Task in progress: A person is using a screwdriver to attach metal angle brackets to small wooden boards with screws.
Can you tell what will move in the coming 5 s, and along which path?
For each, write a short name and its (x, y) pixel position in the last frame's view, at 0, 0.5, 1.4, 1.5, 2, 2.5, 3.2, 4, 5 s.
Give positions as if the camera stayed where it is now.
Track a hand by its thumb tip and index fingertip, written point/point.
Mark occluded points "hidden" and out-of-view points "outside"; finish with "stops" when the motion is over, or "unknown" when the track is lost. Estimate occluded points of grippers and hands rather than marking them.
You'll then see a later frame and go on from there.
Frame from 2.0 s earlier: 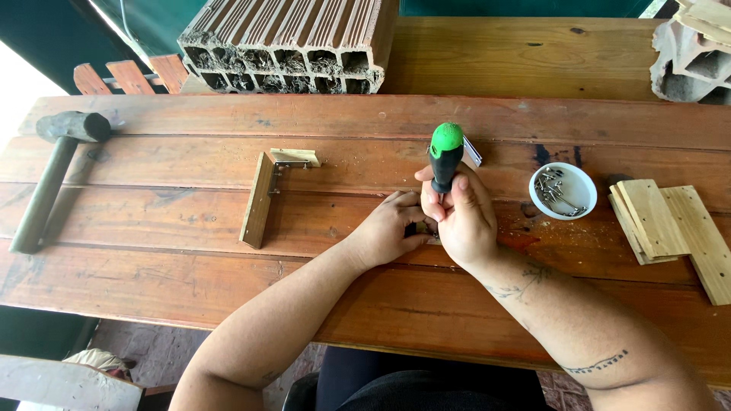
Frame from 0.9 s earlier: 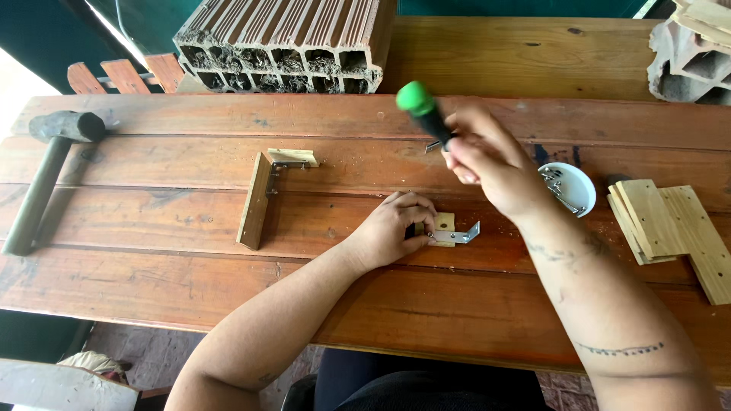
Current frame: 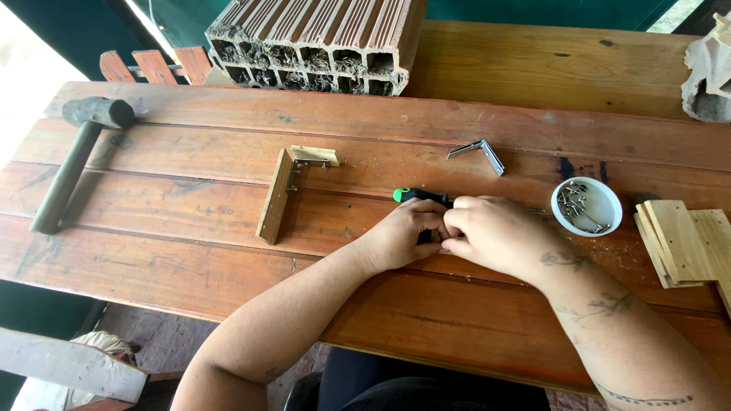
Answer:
small square wooden board: (439, 236) (436, 235) (443, 242) (443, 243) (440, 244) (439, 243) (453, 230) stops
metal angle bracket: (476, 249) (476, 249) (476, 249) (476, 249) (476, 249) (476, 249) (476, 249) (476, 249) (497, 173)
small metal screw: hidden hidden (448, 239) (446, 239) hidden hidden (483, 211) hidden hidden
right hand: (451, 237)/(460, 241) (451, 236)/(468, 248) (461, 239)/(455, 241) (459, 238)/(454, 240) (454, 240)/(456, 242) (454, 240)/(454, 243) (491, 212)/(484, 214) (512, 206)/(512, 195) (494, 195)/(488, 183)

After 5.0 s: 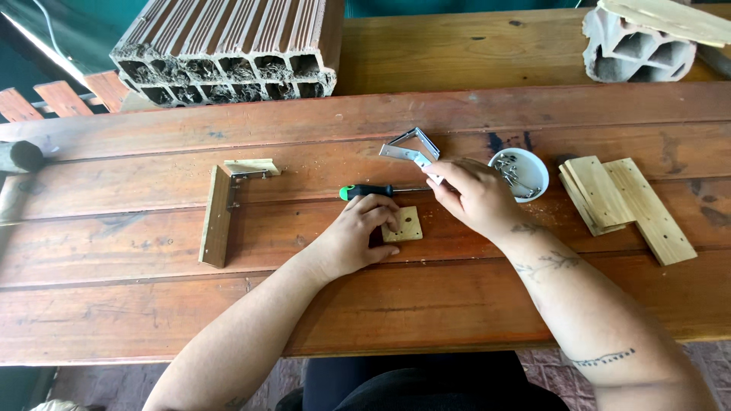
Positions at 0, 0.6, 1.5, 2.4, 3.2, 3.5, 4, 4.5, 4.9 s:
small square wooden board: (402, 224) (402, 223) (403, 224) (401, 225) (572, 239) (624, 255) (612, 254) (620, 252) (633, 256)
metal angle bracket: (416, 158) (417, 154) (416, 143) (418, 133) stops
left hand: (394, 253)/(391, 229) (396, 252)/(394, 230) (398, 252)/(394, 231) (383, 223)/(382, 214) (394, 240)/(392, 232) (394, 247)/(394, 239) (390, 248)/(390, 247) (416, 266)/(415, 262) (455, 300)/(448, 294)
right hand: (432, 179)/(425, 169) (428, 173)/(423, 165) (441, 166)/(433, 165) (410, 247)/(402, 207) (565, 258)/(601, 239) (611, 266)/(657, 274) (601, 267)/(638, 267) (613, 262)/(627, 267) (480, 248)/(491, 238)

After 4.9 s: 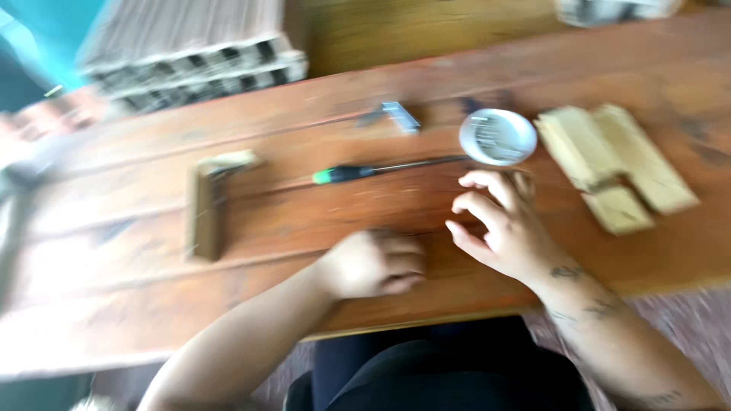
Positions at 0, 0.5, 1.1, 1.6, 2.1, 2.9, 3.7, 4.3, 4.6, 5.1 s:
green and black screwdriver: (359, 172) (359, 172) (359, 172) (359, 172) (359, 172) (359, 172) (355, 176) (391, 128) (424, 133) (425, 161)
L-shaped pair of boards joined by a bracket: (210, 196) (210, 196) (200, 212) (199, 215) (296, 160) (361, 240) (366, 235) (367, 228) stops
left hand: (426, 279)/(421, 274) (426, 303)/(426, 292) (383, 290)/(386, 285) (381, 266)/(377, 264) (371, 236)/(368, 229) (378, 265)/(367, 207) (383, 264)/(370, 212) (372, 271)/(357, 206) (377, 258)/(359, 204) (369, 262)/(355, 214)
right hand: (450, 224)/(460, 213) (307, 221)/(291, 202) (225, 179)/(184, 184) (220, 181)/(199, 184) (293, 151)/(283, 138) (371, 231)/(365, 208) (405, 173)/(397, 169) (401, 176)/(402, 169) (404, 189)/(403, 173) (403, 203)/(400, 191)

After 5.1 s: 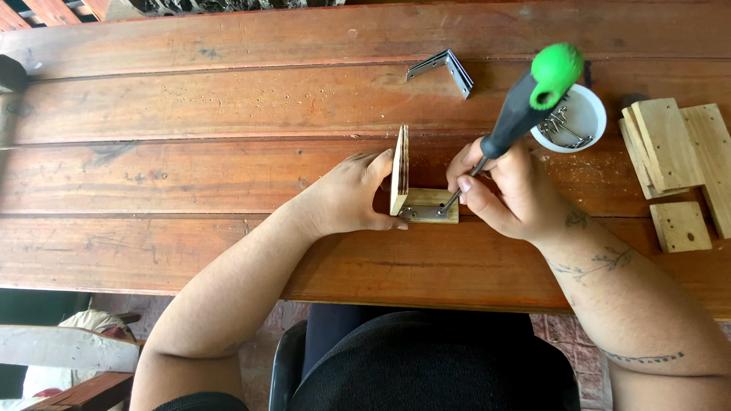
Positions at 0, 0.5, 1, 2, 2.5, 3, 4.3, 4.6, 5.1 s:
green and black screwdriver: (505, 131) (500, 135) (550, 102) (474, 129) (480, 148) (478, 166) (523, 130) (514, 185) (518, 184)
left hand: (401, 231)/(395, 175) (407, 233)/(397, 174) (406, 235)/(399, 168) (398, 235)/(404, 185) (400, 233)/(402, 184) (401, 235)/(401, 176) (402, 233)/(406, 164) (403, 233)/(401, 174) (402, 231)/(405, 167)
right hand: (462, 176)/(463, 161) (464, 176)/(453, 169) (512, 125)/(504, 82) (469, 138)/(493, 43) (463, 156)/(510, 79) (458, 172)/(490, 98) (579, 101)/(546, 78) (601, 191)/(546, 145) (599, 209)/(556, 146)

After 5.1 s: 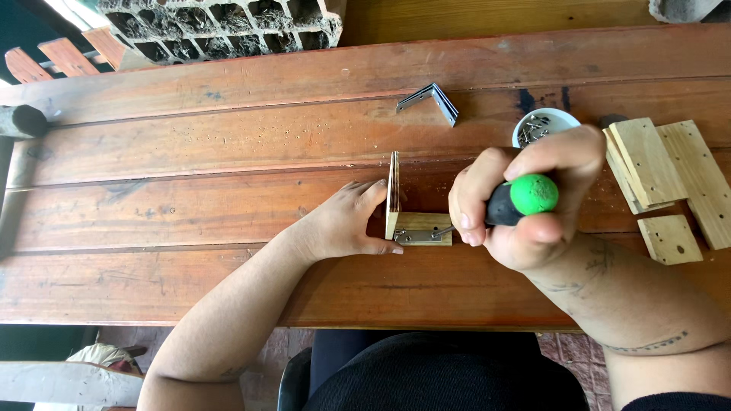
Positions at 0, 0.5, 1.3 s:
green and black screwdriver: (503, 207) (507, 180) (477, 199)
right hand: (557, 232)/(524, 175) (590, 201)/(514, 145) (512, 199)/(469, 162)

